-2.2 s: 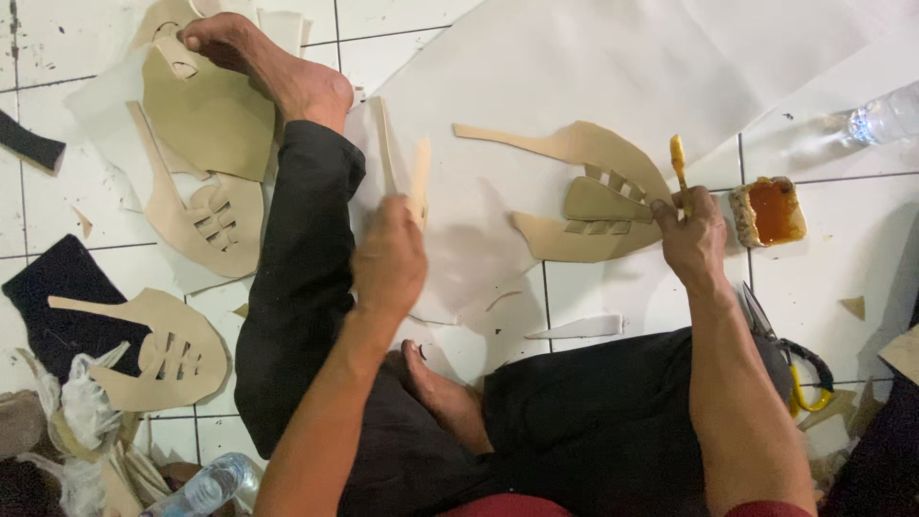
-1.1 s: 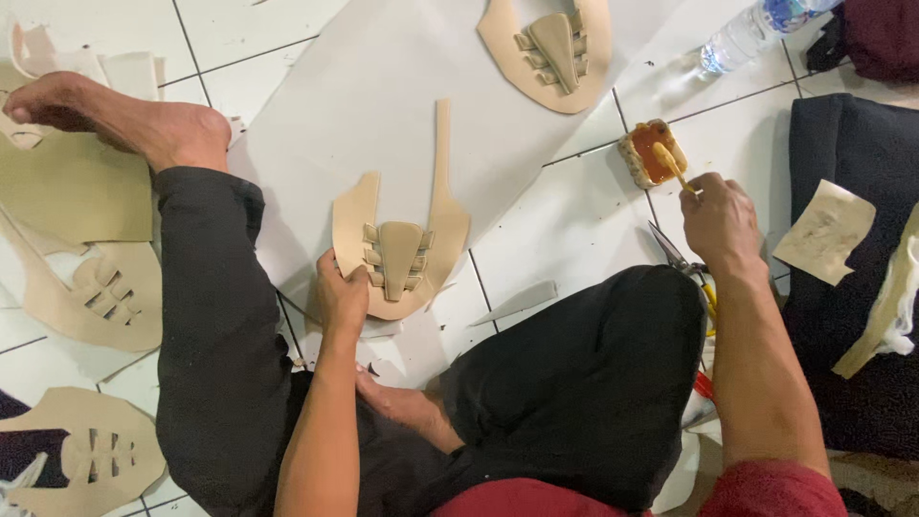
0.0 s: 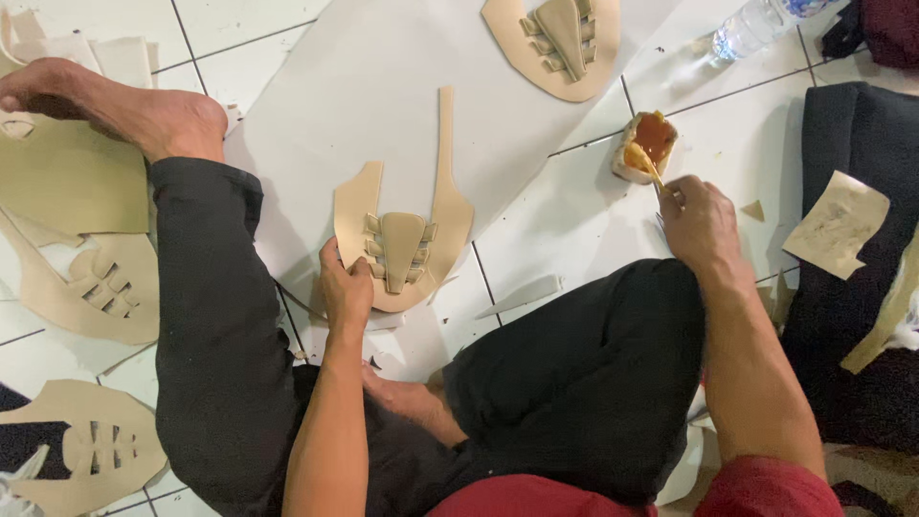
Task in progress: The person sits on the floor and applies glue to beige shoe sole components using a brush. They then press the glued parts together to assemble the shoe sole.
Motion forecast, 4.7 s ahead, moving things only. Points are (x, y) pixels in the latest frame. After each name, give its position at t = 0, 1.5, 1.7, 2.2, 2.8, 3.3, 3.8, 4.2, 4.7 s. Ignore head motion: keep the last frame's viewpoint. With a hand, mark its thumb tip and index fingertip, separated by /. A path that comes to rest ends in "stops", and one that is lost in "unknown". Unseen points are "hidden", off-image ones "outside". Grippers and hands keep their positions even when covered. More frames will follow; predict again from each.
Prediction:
yellow glue brush: (653, 175) (560, 207) (560, 200) (609, 161) (625, 163) (446, 217) (389, 199) (385, 211) (368, 181)
small square glue container: (646, 148) (569, 184) (570, 184) (566, 178) stops
beige slotted shoe upper with strap: (402, 241) (402, 240) (402, 240) (402, 240) (402, 240) (401, 240) (389, 245) stops
left hand: (363, 259)/(338, 241) (545, 254)/(502, 197) (571, 223)/(522, 170) (570, 209)/(533, 166) (481, 264)/(467, 238) (373, 275)/(332, 255) (353, 280)/(345, 255) stops
right hand: (667, 195)/(668, 190) (576, 224)/(576, 214) (574, 221)/(576, 212) (620, 192)/(617, 187) (634, 195)/(636, 191) (465, 232)/(463, 223) (409, 210)/(410, 203) (407, 217)/(405, 208) (392, 192)/(389, 188)

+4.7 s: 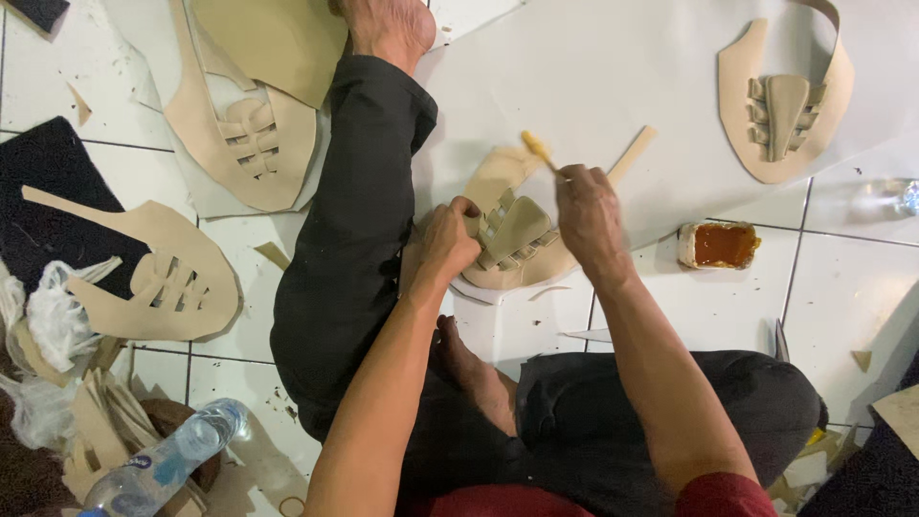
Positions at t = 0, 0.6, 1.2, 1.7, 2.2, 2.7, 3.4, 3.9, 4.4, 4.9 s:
yellow glue brush: (547, 161) (527, 168) (570, 164) (528, 164) (522, 171) (561, 174) (544, 190) (518, 210) (752, 270) (740, 270)
beige slotted shoe upper with strap: (517, 225) (516, 224) (519, 223) (516, 224) (515, 223) (520, 223) (518, 224) (512, 226) (521, 208) (517, 204)
left hand: (471, 241)/(476, 215) (467, 238)/(476, 187) (467, 235)/(475, 184) (471, 234)/(477, 183) (473, 236)/(479, 184) (471, 238)/(477, 184) (469, 236)/(476, 184) (472, 236)/(479, 184) (471, 200)/(468, 170) (467, 213)/(458, 185)
right hand: (566, 182)/(561, 176) (546, 184)/(546, 182) (583, 187)/(585, 185) (545, 182)/(548, 183) (539, 190)/(543, 190) (579, 195)/(579, 193) (565, 210)/(564, 211) (541, 230)/(542, 226) (763, 299)/(762, 298) (755, 288)/(758, 294)

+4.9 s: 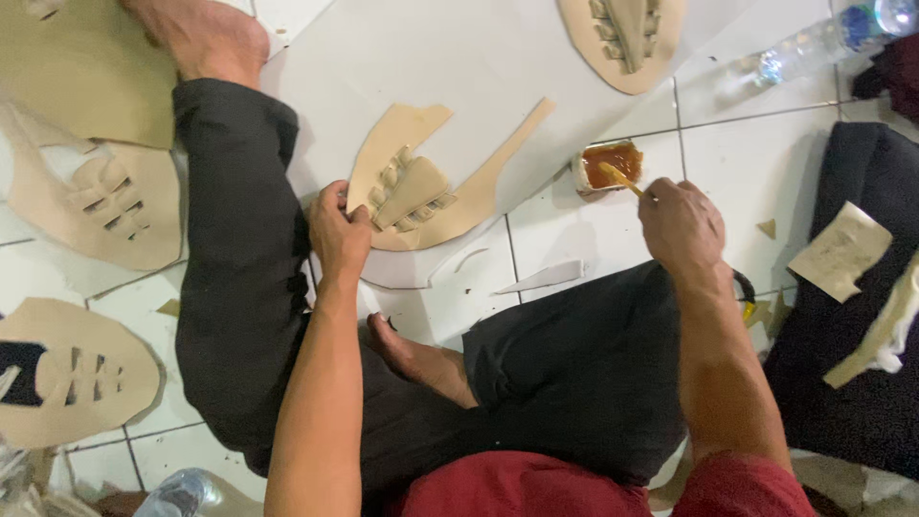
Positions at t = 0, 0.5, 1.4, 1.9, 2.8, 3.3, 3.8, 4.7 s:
yellow glue brush: (627, 184) (646, 184) (685, 179) (638, 220) (414, 187) (433, 167) (405, 195) (409, 252)
left hand: (363, 210)/(345, 185) (364, 209)/(345, 185) (612, 215)/(585, 173) (536, 236)/(532, 200) (354, 195)/(361, 169) (360, 197)/(372, 170) (356, 193)/(370, 165) (369, 197)/(379, 167)
right hand: (644, 196)/(651, 201) (668, 204)/(664, 203) (702, 211)/(698, 210) (661, 239)/(661, 239) (433, 205)/(436, 203) (452, 186)/(456, 184) (434, 213)/(432, 210) (434, 265)/(440, 263)

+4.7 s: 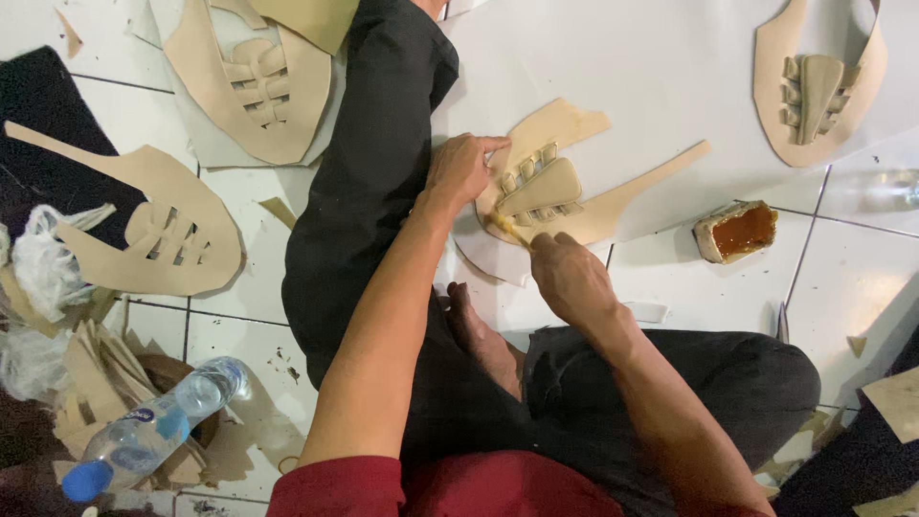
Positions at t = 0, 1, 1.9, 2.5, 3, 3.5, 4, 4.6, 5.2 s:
yellow glue brush: (517, 236) (758, 268) (748, 293) (526, 241) (523, 236) (585, 244) (570, 239) (511, 218) (719, 251)
left hand: (488, 167)/(510, 142) (501, 176)/(496, 146) (491, 165)/(487, 160) (485, 191)/(475, 167) (484, 191)/(474, 166) (485, 191)/(475, 166) (486, 191)/(475, 167) (482, 191)/(474, 169) (484, 188)/(477, 162)
right hand: (537, 257)/(542, 257) (770, 297)/(767, 291) (764, 323)/(759, 325) (542, 262)/(542, 254) (539, 264)/(539, 255) (596, 274)/(596, 272) (586, 274)/(583, 274) (529, 251)/(530, 249) (720, 282)/(717, 280)

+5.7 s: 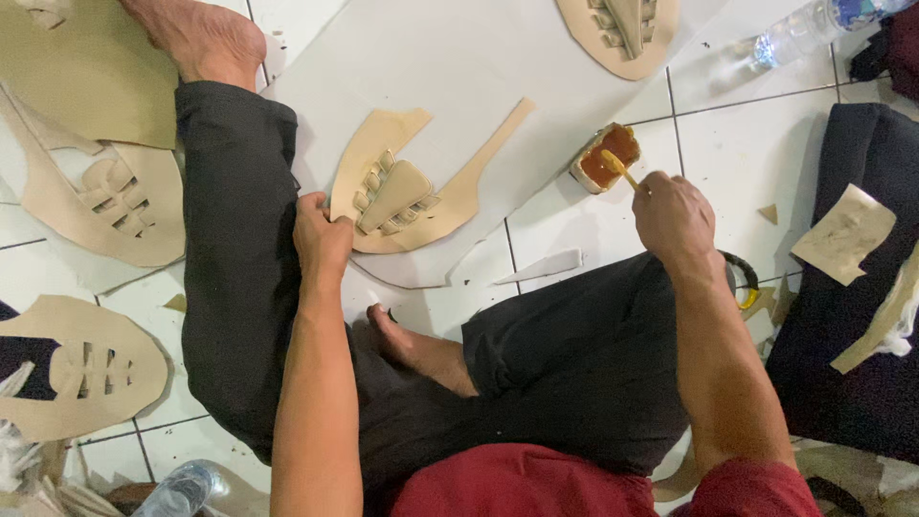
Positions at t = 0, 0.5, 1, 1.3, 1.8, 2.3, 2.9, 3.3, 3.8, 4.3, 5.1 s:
yellow glue brush: (626, 175) (630, 195) (529, 207) (486, 195) (510, 163) (522, 144) (533, 127) (528, 130) (509, 145) (535, 106) (490, 206)
left hand: (342, 218)/(322, 198) (352, 234)/(323, 209) stops
right hand: (638, 190)/(643, 193) (650, 214)/(653, 216) (553, 227)/(546, 220) (508, 210)/(506, 206) (528, 182)/(530, 179) (541, 163)/(542, 165) (551, 146)/(555, 152) (549, 146)/(553, 153) (529, 165)/(533, 165) (548, 132)/(549, 137) (512, 224)/(515, 220)

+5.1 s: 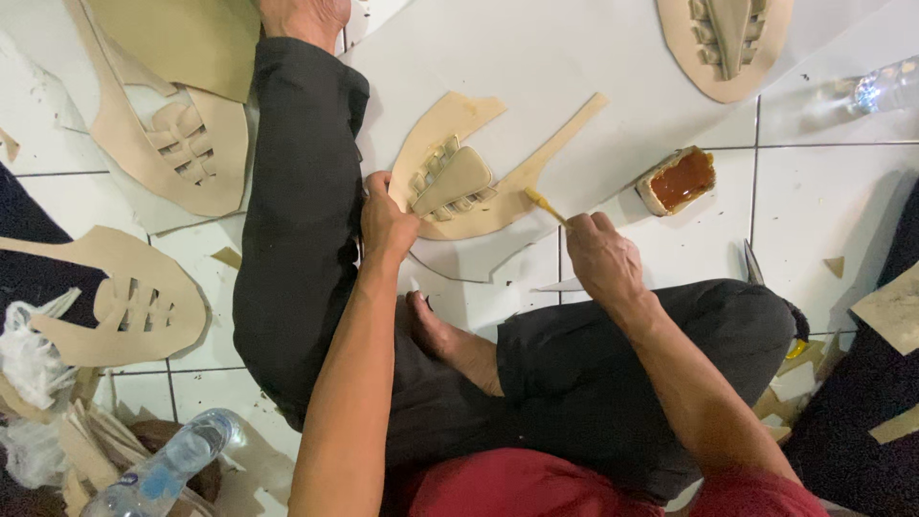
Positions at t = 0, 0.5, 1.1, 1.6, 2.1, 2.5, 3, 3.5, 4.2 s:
yellow glue brush: (551, 211) (546, 215) (558, 201) (542, 194) (554, 205) (567, 191) (550, 207) (564, 175) (564, 212)
right hand: (571, 233)/(575, 230) (570, 238)/(575, 235) (576, 230)/(579, 228) (559, 223)/(560, 223) (572, 224)/(570, 224) (587, 212)/(582, 212) (574, 223)/(575, 220) (583, 202)/(588, 199) (599, 237)/(592, 236)

